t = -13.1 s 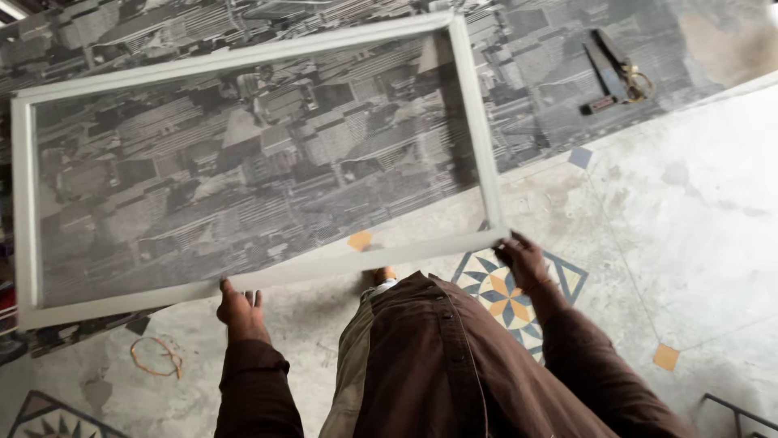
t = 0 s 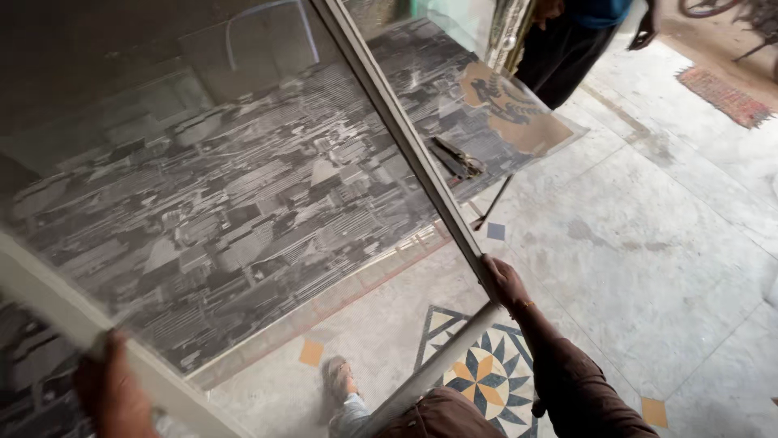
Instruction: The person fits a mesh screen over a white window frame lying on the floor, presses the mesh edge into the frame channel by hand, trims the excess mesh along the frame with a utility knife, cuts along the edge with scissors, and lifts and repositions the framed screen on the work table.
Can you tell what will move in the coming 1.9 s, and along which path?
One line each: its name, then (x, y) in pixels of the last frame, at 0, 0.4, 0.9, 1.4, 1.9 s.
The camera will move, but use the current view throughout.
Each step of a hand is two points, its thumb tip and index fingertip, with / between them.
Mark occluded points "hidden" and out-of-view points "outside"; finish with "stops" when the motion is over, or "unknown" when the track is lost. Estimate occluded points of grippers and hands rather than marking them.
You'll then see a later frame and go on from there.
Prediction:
white window frame with mesh screen: (207, 170) (285, 224) (257, 238) (208, 241) (175, 247)
right hand: (486, 255)/(480, 270) (471, 270)/(478, 299) (425, 260)/(437, 287) (371, 265)/(385, 293) (340, 277)/(357, 282)

